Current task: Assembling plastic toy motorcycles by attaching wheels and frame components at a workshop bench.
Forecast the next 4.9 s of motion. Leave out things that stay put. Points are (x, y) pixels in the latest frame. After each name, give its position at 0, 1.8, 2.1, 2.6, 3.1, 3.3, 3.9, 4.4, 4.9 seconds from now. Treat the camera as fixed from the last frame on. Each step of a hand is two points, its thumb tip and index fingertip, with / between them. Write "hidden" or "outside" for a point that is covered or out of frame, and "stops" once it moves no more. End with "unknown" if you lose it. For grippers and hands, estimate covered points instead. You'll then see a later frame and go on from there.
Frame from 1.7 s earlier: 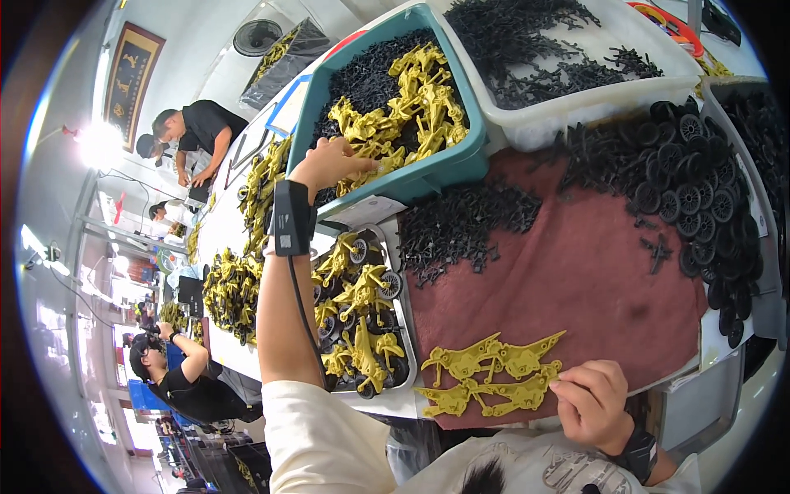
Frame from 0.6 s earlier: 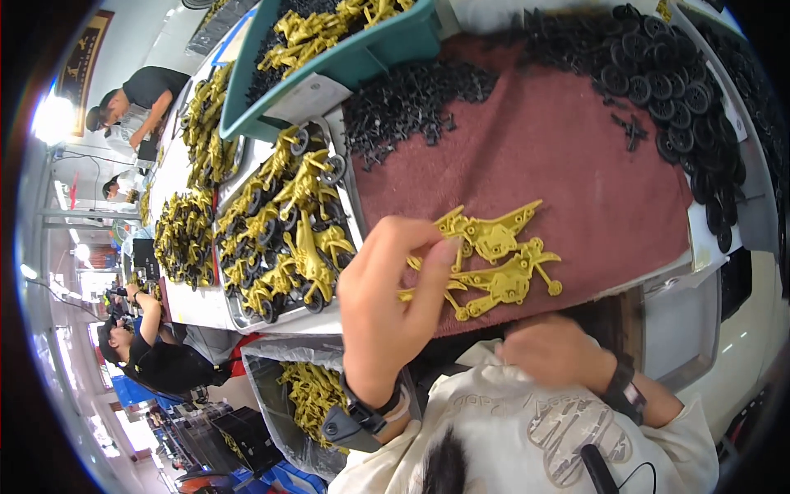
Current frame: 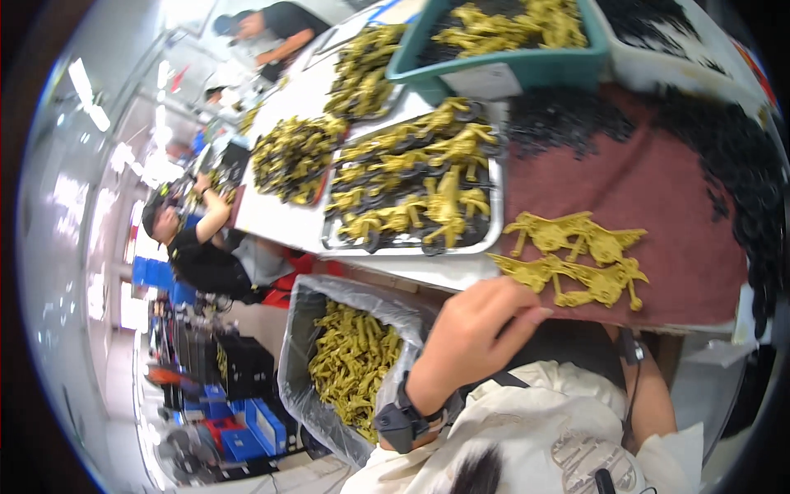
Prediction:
yellow motorcycle frame half: hidden (658, 318) (685, 270) (664, 249) (666, 241) stops
yellow motorcycle frame half: hidden (526, 255) (522, 244) (584, 233) (670, 278) (679, 274) (666, 276) stops
left hand: (536, 312)/(530, 303) (518, 252)/(554, 252) (505, 246)/(518, 223) (578, 250)/(566, 243) (614, 295)/(632, 261) (600, 274)/(609, 219) (520, 54)/(513, 36) (537, 53)/(519, 52) (459, 4)/(461, 8)
right hand: (592, 292)/(580, 280) (646, 359)/(676, 337) (702, 288)/(710, 281) (683, 263)/(688, 250) (687, 287)/(686, 267) (692, 286)/(694, 268) (694, 277)/(702, 262) (698, 280)/(704, 268) (700, 279)/(705, 269)

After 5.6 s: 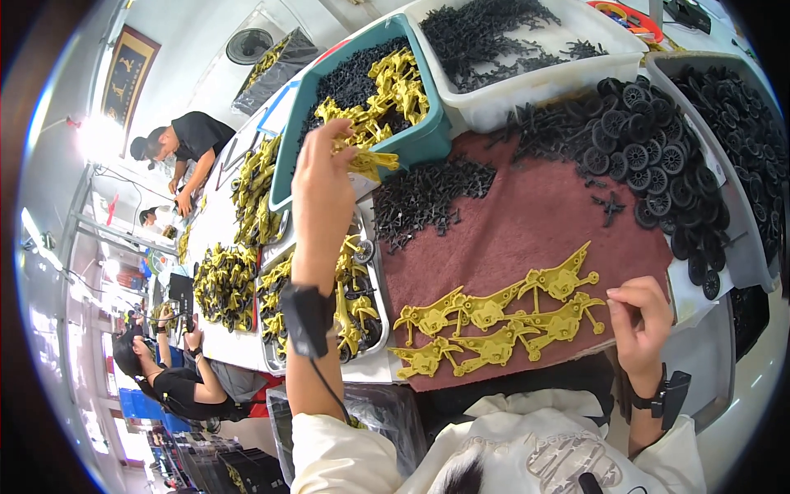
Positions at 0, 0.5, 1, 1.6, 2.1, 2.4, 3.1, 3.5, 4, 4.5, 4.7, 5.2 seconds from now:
yellow motorcycle frame half: (368, 161) (459, 237) (571, 342) (575, 381) (692, 314) (652, 297) (634, 302) stops
yellow motorcycle frame half: (364, 158) (449, 242) (553, 354) (560, 376) (517, 371) (530, 342) (571, 312) (611, 336) (618, 252) (625, 249) stops
left hand: (339, 154)/(342, 131) (568, 352)/(563, 297) (574, 360)/(566, 317) (572, 383)/(578, 355) (508, 359)/(526, 358) (520, 378)/(497, 340) (552, 340)/(543, 317) (589, 365)/(603, 319) (550, 339)/(538, 278) (562, 222)/(569, 197) (614, 185)/(618, 162) (617, 190)/(630, 163)
right hand: (615, 301)/(615, 294) (558, 375)/(574, 341) (575, 368)/(587, 353) (556, 392)/(578, 365) (725, 278)/(726, 256) (688, 278)/(683, 263) (670, 301)/(673, 290) (627, 333)/(628, 306) (626, 247)/(624, 239) (651, 206)/(633, 182) (652, 199)/(647, 185) (667, 207)/(667, 189)

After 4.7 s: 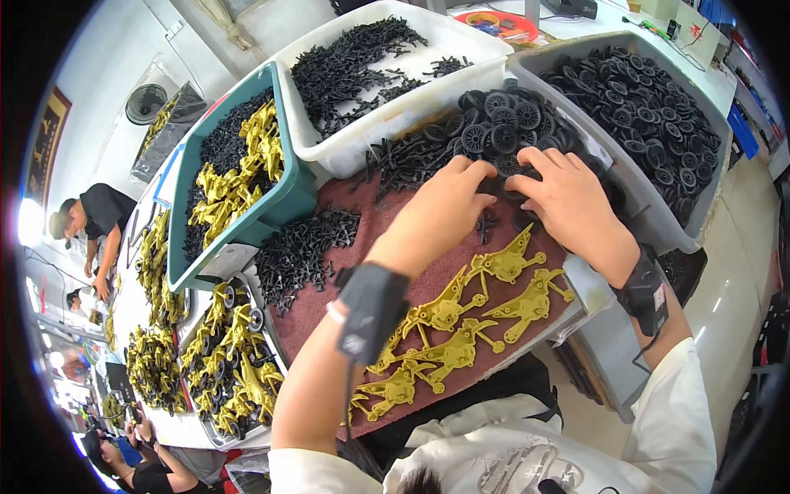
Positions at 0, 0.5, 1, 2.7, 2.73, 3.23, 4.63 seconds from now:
yellow motorcycle frame half: (396, 389) (396, 389) (396, 389) hidden hidden (398, 386) (384, 374)
black spoked toy wheel: hidden hidden (488, 213) (509, 330) stops
left hand: (487, 200)/(489, 175) (494, 202)/(503, 172) (496, 237)/(496, 200) (466, 366)/(466, 334) (464, 363)/(463, 332) (388, 385)/(369, 350) (360, 416)/(315, 376)
right hand: (533, 202)/(524, 190) (551, 207)/(546, 189) (575, 315)/(577, 284) (554, 331)/(548, 300) (548, 334)/(540, 305) (544, 327)/(532, 308) (459, 379)/(433, 361)

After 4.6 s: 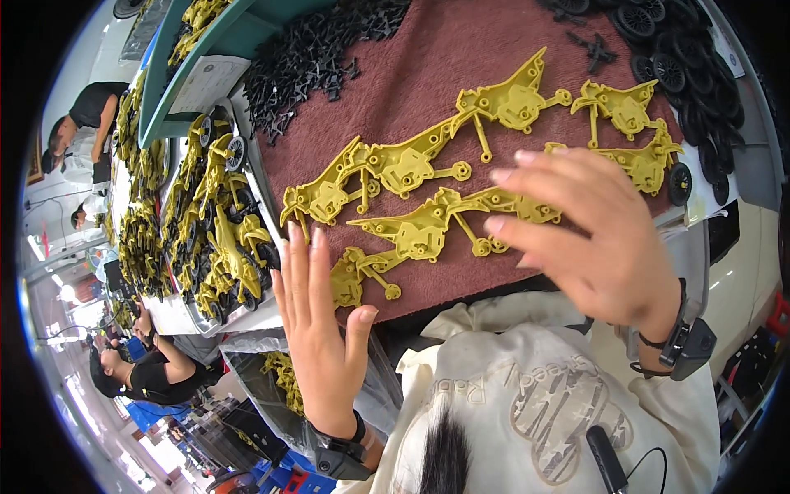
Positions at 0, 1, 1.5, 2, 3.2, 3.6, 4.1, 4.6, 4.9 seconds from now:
yellow motorcycle frame half: (418, 235) (425, 232) (384, 235) stops
yellow motorcycle frame half: (346, 279) (324, 277) stops
black spoked toy wheel: hidden hidden hidden hidden (615, 210) (596, 211) (622, 195) (582, 207) (597, 209)
black spoked toy wheel: hidden hidden hidden hidden (425, 272) (518, 295) (503, 288) (456, 270) (457, 266)
left hand: (376, 298)/(314, 232) (461, 304)/(450, 228) (622, 91)/(628, 52) (660, 58)/(664, 20) (439, 298)/(424, 238) (513, 318)/(523, 259) (511, 302)/(497, 246) (465, 289)/(443, 230) (461, 288)/(432, 225)
right hand: (536, 261)/(509, 225) (709, 145)/(701, 93) (699, 151)/(705, 122) (707, 142)/(709, 134) (609, 234)/(610, 187) (596, 236)/(595, 192) (623, 216)/(622, 170) (581, 240)/(584, 202) (598, 240)/(599, 205)

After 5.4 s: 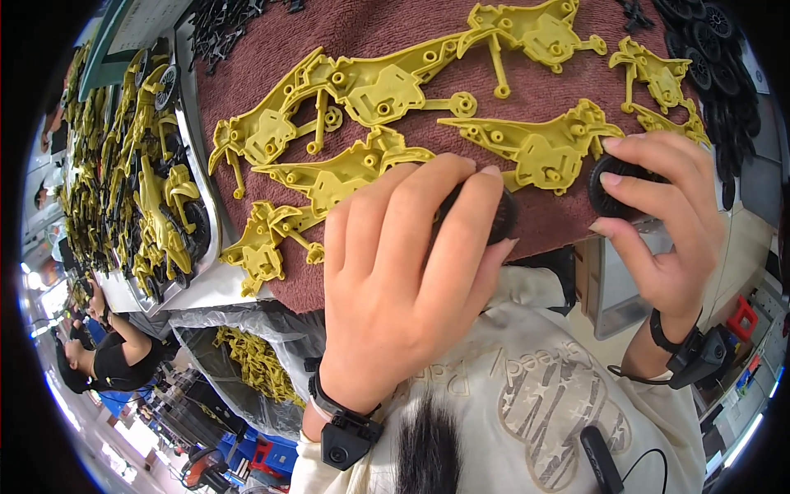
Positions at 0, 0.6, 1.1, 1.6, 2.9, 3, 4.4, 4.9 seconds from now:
black spoked toy wheel: (489, 212) (479, 191) (491, 188) stops
black spoked toy wheel: hidden hidden hidden hidden (259, 287) (265, 281) (294, 256) (351, 242)
left hand: (475, 239)/(484, 171) (482, 225)/(474, 147) (481, 253)/(463, 163) outside (298, 312)/(242, 257) (306, 305)/(247, 250) (323, 273)/(266, 227) (376, 277)/(326, 227)
right hand: (612, 222)/(622, 183) (605, 229)/(618, 185) (689, 156)/(705, 109) (719, 106)/(725, 63) unknown

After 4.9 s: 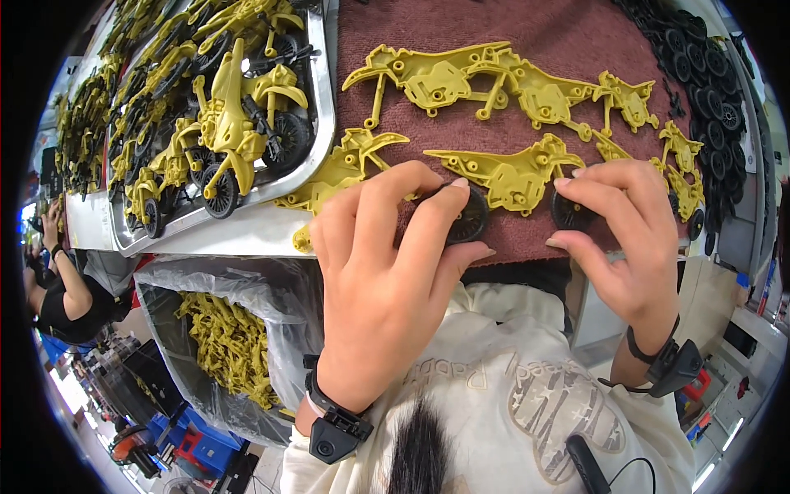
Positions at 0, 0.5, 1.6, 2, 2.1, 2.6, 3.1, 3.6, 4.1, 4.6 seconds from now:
black spoked toy wheel: hidden hidden hidden (481, 179) (260, 290) (291, 286) (314, 242) (299, 248) (299, 248) hidden
black spoked toy wheel: hidden hidden hidden hidden hidden (428, 203) (430, 189) (413, 196) (413, 196) hidden
left hand: (463, 255)/(456, 189) (590, 181)/(623, 120) (684, 84)/(697, 75) (496, 261)/(493, 97) (326, 339)/(246, 232) (322, 301)/(269, 258) (347, 265)/(286, 219) (345, 297)/(283, 274) (518, 261)/(529, 265) (521, 150)/(531, 145)
right hand: (570, 244)/(575, 188) (724, 169)/(733, 136) (703, 155)/(702, 132) (734, 160)/(735, 137) (727, 164)/(728, 128) (464, 209)/(416, 158) (455, 215)/(423, 164) (544, 235)/(532, 154) unknown

